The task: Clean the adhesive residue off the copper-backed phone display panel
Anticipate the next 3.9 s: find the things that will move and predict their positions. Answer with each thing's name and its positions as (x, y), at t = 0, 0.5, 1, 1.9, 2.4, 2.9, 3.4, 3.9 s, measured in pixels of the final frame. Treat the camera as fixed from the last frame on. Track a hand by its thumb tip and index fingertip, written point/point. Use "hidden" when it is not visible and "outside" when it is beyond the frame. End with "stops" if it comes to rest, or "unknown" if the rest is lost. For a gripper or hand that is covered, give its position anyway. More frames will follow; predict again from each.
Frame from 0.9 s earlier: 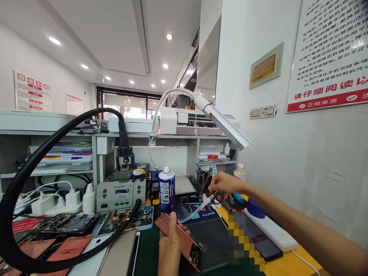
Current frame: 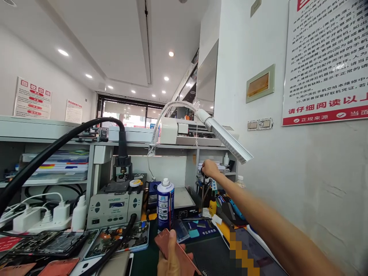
copper-backed phone display panel: (177, 255) (176, 256) (177, 259) outside stops
left hand: (172, 229)/(171, 237) (171, 226)/(170, 240) (168, 226)/(170, 236) (138, 259)/(144, 260) outside outside unknown
right hand: (200, 170)/(202, 167) (200, 177)/(201, 173) (204, 181)/(203, 180) (204, 199)/(203, 200) (201, 204)/(201, 205) outside/(187, 241) unknown

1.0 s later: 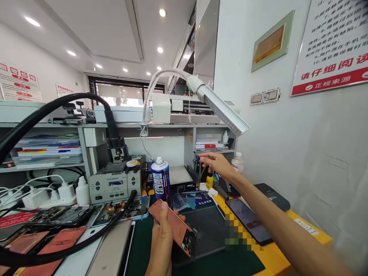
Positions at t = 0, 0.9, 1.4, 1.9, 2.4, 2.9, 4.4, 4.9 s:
copper-backed phone display panel: (173, 225) (189, 243) (189, 243) (189, 243) (189, 243) (189, 243) (186, 260) (185, 250)
left hand: (164, 199)/(168, 207) (134, 228)/(144, 227) (134, 249)/(149, 258) outside/(158, 251) unknown
right hand: (199, 158)/(198, 157) (200, 176)/(199, 176) (197, 180)/(197, 181) (189, 248)/(176, 213) unknown

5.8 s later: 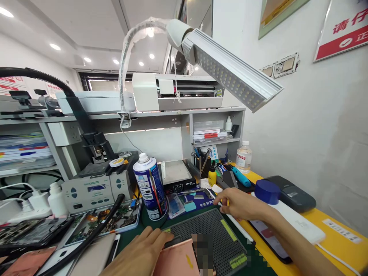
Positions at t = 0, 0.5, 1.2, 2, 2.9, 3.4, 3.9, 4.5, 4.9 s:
perforated metal tweezers: hidden hidden hidden hidden (191, 191) (184, 191) (207, 191) (190, 182) (184, 184)
left hand: outside/(173, 242) (174, 271)/(171, 245) outside/(172, 238) outside/(172, 239) outside/(170, 236) outside/(171, 241) outside/(171, 251) (158, 194)/(143, 187) (155, 191)/(144, 189)
right hand: (223, 210)/(215, 206) (222, 210)/(216, 207) (223, 213)/(219, 204) (229, 218)/(222, 208) (199, 191)/(201, 190) (187, 194)/(188, 189) (199, 185)/(192, 179) (182, 185)/(184, 192) (175, 194)/(178, 191)

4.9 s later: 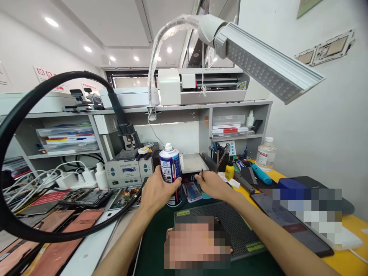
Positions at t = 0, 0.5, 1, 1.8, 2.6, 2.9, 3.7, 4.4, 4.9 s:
right hand: (194, 182)/(196, 180) (192, 182)/(195, 183) (190, 176)/(193, 178) (187, 172)/(187, 174) (192, 177)/(194, 176) (192, 180)/(195, 179) (192, 181)/(194, 180) (192, 180)/(194, 180) (194, 177)/(197, 180)

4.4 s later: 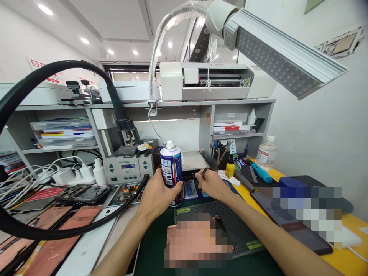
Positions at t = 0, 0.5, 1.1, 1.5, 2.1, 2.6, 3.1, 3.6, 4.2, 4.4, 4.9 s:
copper-backed phone display panel: (197, 240) (197, 240) (203, 238) (206, 239) stops
perforated metal tweezers: (202, 172) (206, 172) (224, 197) (236, 203) (241, 205) (239, 201) (230, 213) (231, 218) (232, 216) (243, 205) (242, 210)
left hand: (178, 180)/(169, 174) (178, 180)/(168, 173) (198, 248)/(200, 233) (205, 253)/(206, 222) (200, 235)/(204, 222) (205, 242)/(205, 221) (204, 239)/(203, 224) (211, 246)/(203, 222) (210, 246)/(203, 222) (209, 246)/(204, 223) (201, 237)/(204, 222)
right hand: (193, 178)/(195, 177) (195, 175)/(197, 178) (216, 200)/(221, 205) (226, 213)/(231, 217) (223, 215)/(226, 219) (224, 209)/(233, 213) (214, 218)/(224, 224) (214, 226)/(225, 229) (218, 221)/(226, 227) (224, 219)/(233, 220) (224, 214)/(234, 222)

